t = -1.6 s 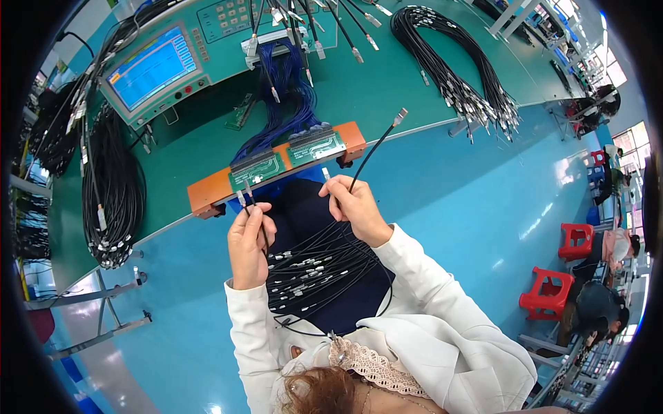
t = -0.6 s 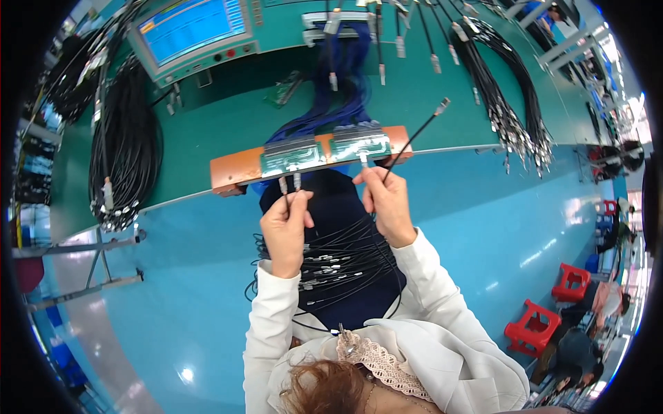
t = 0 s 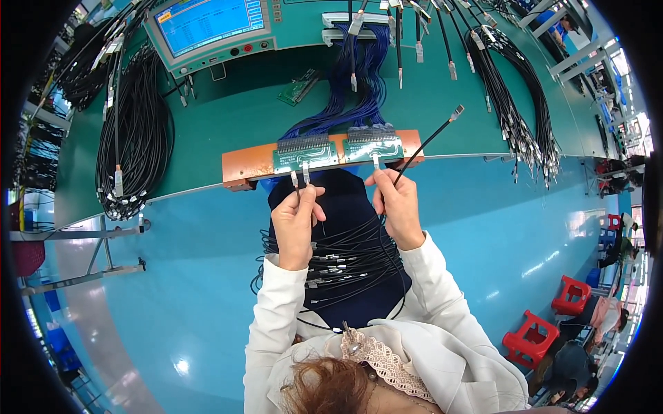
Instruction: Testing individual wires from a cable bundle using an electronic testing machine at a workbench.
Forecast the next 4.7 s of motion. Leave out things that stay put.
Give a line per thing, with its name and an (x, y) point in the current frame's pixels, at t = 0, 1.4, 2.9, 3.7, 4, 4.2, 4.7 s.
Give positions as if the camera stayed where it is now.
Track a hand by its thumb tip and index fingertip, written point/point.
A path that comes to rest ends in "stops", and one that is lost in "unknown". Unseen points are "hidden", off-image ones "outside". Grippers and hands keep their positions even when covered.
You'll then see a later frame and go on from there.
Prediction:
black cable with metal connectors: (350, 277) (354, 266) (335, 285) (337, 313) hidden hidden hidden
black cable with metal connectors: (338, 330) (340, 327) (336, 335) (326, 315) (325, 309) (332, 305) (339, 291)
left hand: (310, 189)/(323, 192) (313, 183)/(325, 187) (308, 219)/(305, 224) (226, 268)/(216, 260) (198, 262)/(207, 255) (290, 213)/(305, 217) (308, 199)/(322, 204)
right hand: (378, 171)/(369, 184) (378, 170)/(370, 182) (383, 211)/(386, 216) (460, 209)/(454, 195) (396, 206)/(383, 204) (389, 194)/(376, 197) (386, 190)/(372, 192)

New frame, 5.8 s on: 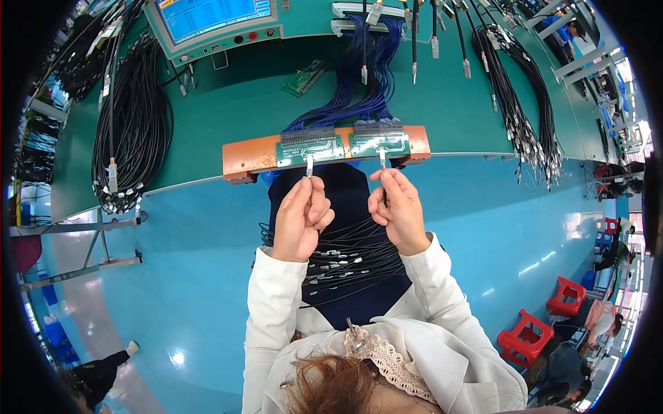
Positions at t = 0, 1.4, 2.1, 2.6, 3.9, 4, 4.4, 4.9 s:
black cable with metal connectors: (347, 289) (346, 299) (346, 299) (346, 299) (348, 294) (344, 294) (350, 322) (344, 313)
black cable with metal connectors: hidden (130, 175) (294, 261) (318, 335) (353, 337) (349, 338) (354, 372) (354, 359)
left hand: (305, 179)/(320, 187) (133, 174)/(135, 184) (254, 267)/(265, 264) (121, 248)/(130, 246) (319, 192)/(324, 196) (311, 198)/(321, 209) (371, 268)/(393, 266) (344, 369)/(376, 370)
right hand: (387, 173)/(373, 177) (440, 188)/(431, 199) (265, 174)/(246, 187) (385, 335)/(371, 341) (383, 175)/(376, 185) (375, 185)/(370, 196) (390, 234)/(370, 225) (523, 317)/(525, 308)

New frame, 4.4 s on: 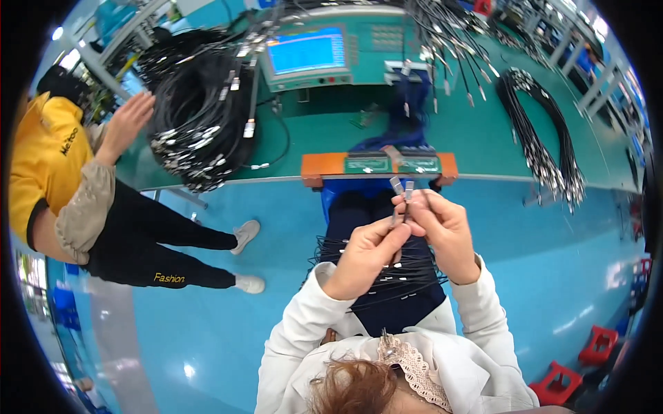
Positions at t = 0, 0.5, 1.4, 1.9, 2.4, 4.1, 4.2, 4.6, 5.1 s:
black cable with metal connectors: (381, 329) (383, 329) (384, 330) (390, 312) (396, 305) (398, 304) (396, 304) (397, 303) (400, 299)
left hand: (403, 227)/(420, 232) (379, 221)/(394, 183) (352, 198)/(360, 202) (353, 192)/(361, 202) (353, 192)/(364, 201) (359, 189)/(370, 199) stops
right hand: (416, 202)/(403, 198) (479, 177)/(474, 167) (421, 192)/(411, 203) (415, 185)/(409, 196) (416, 181)/(408, 193) unknown

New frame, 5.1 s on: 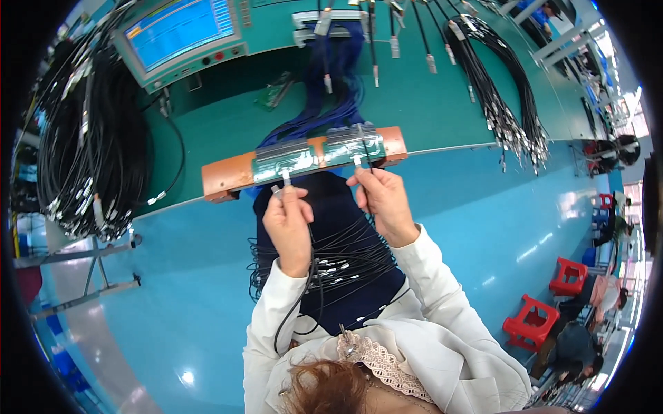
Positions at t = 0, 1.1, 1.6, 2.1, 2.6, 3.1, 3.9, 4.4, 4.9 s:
black cable with metal connectors: (347, 295) (348, 288) (349, 286) (349, 284) (334, 300) (328, 291) hidden hidden hidden
black cable with metal connectors: (360, 319) (360, 320) (361, 319) (361, 320) (362, 332) (326, 302) (332, 304) (332, 290) (337, 293)
left hand: (290, 188)/(304, 195) (295, 186)/(310, 194) (296, 187)/(310, 194) (295, 183)/(309, 190) (209, 257)/(221, 258) (141, 324)/(145, 326) (287, 211)/(306, 215) (287, 204)/(301, 205) (293, 197)/(308, 196)

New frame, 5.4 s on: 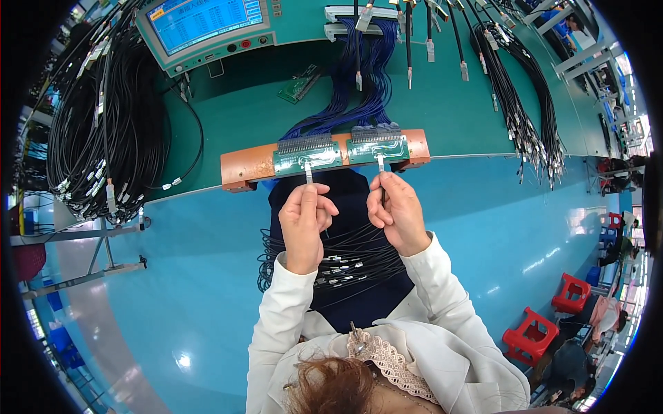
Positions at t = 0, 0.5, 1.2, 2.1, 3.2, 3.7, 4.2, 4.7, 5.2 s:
black cable with metal connectors: (347, 290) (347, 289) (350, 282) (340, 300) (340, 300) (340, 300) (340, 300) (340, 292) (333, 285)
black cable with metal connectors: hidden hidden hidden hidden (116, 243) (244, 314) (307, 322) (337, 311) (356, 298)
left hand: (311, 188)/(327, 188) (312, 188)/(327, 189) (315, 183)/(330, 186) (73, 213)/(76, 208) (103, 265)/(100, 260) (121, 245)/(133, 225) (91, 304)/(95, 294) (301, 264)/(307, 264) (138, 309)/(142, 297)

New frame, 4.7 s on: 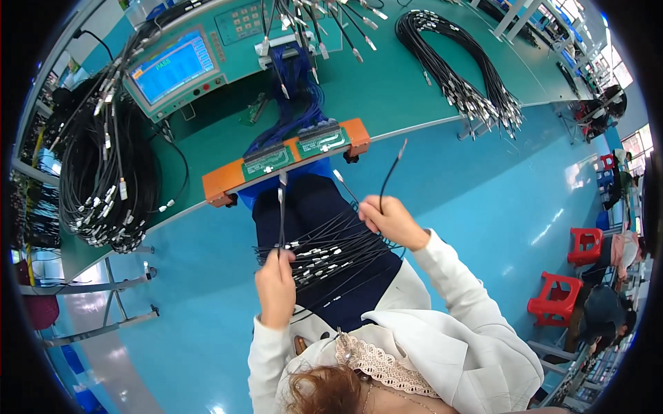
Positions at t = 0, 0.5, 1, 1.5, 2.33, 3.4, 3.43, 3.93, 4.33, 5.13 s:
black cable with metal connectors: (331, 301) (347, 286) (343, 289) (338, 287) (336, 285) (336, 283) (337, 284) (332, 306) stops
black cable with metal connectors: hidden hidden hidden hidden hidden hidden hidden hidden (83, 185) (153, 271)
left hand: (281, 253)/(288, 254) (148, 330)/(152, 320) (232, 230)/(246, 229) (287, 195)/(300, 198) (284, 188)/(297, 189) (276, 183)/(289, 185) (281, 179)/(294, 182) (190, 193)/(192, 190) (77, 193)/(77, 192) (93, 228)/(102, 224)
right hand: (365, 201)/(367, 213) (496, 173)/(490, 171) (349, 179)/(334, 176) (334, 168)/(327, 173) (336, 157)/(328, 170) (332, 157)/(324, 169) (337, 154)/(328, 166) (359, 151)/(357, 157) (315, 199)/(314, 209) (135, 218)/(135, 237)

